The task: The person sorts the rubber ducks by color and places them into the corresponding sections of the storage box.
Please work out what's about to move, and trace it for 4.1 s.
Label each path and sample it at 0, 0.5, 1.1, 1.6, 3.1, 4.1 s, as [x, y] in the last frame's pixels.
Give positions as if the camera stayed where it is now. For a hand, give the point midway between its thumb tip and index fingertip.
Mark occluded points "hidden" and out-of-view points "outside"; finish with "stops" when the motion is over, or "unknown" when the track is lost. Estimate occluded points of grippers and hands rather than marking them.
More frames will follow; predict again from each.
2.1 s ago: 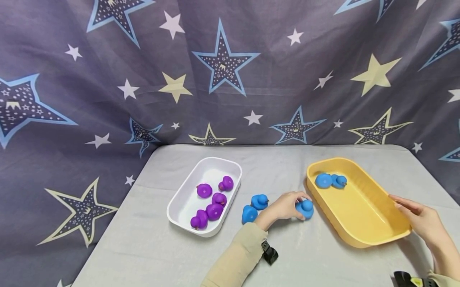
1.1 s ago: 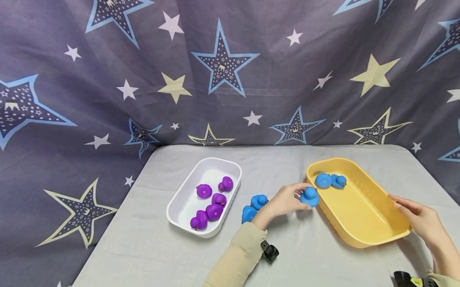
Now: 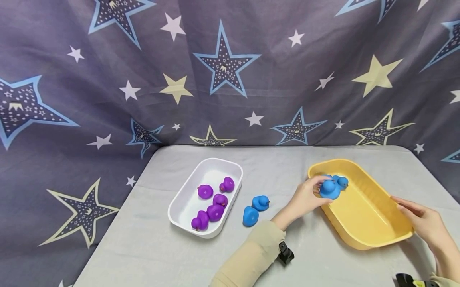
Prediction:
blue rubber duck: [330, 189] [332, 187] [329, 186] [360, 196] stops
left hand: [326, 189] [329, 187] [326, 185] [324, 187] [283, 190] [263, 200]

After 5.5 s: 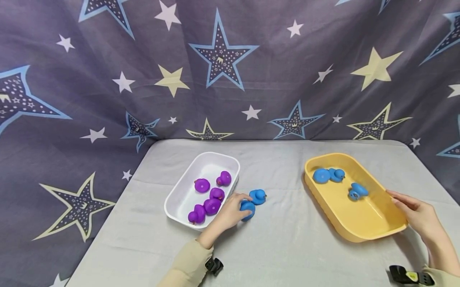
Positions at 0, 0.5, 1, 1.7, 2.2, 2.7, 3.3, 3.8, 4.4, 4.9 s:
blue rubber duck: [247, 210] [247, 210] [248, 211] [255, 204] [267, 200] [285, 197] [302, 191] [316, 185] [327, 184] [332, 185]
left hand: [247, 205] [247, 208] [246, 209] [254, 200] [267, 197] [284, 193] [300, 187] [314, 184] [325, 183] [330, 183]

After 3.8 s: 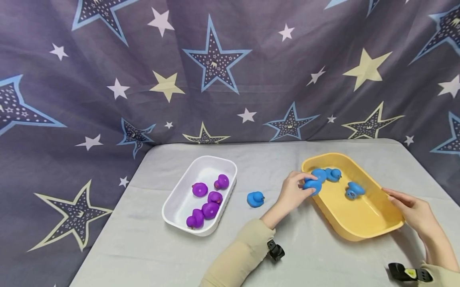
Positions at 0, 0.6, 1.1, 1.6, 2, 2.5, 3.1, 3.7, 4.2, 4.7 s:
blue rubber duck: [312, 186] [323, 184] [327, 184] [328, 183] [321, 187] stops
left hand: [310, 184] [321, 183] [326, 183] [327, 180] [324, 179] [313, 182] [298, 186] [278, 189] [268, 191] [262, 193]

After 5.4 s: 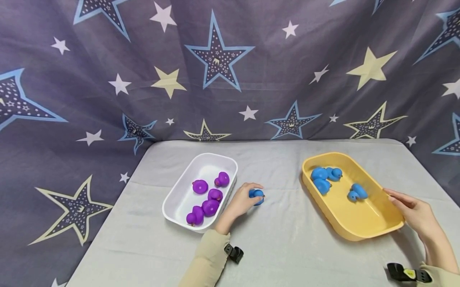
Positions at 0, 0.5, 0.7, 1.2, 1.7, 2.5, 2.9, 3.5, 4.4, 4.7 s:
blue rubber duck: [257, 197] [256, 197] [256, 197] [256, 197] [262, 196] [289, 191] [300, 192] [318, 192] [334, 194] [337, 194]
left hand: [258, 191] [257, 192] [257, 192] [256, 193] [263, 191] [288, 188] [301, 189] [318, 190] [335, 192] [338, 193]

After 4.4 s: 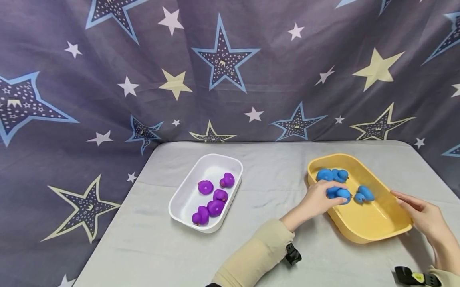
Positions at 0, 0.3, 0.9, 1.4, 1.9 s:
blue rubber duck: [340, 195] [343, 195] [344, 195] [357, 209] [357, 209]
left hand: [341, 193] [345, 194] [345, 194] [337, 194] [324, 194]

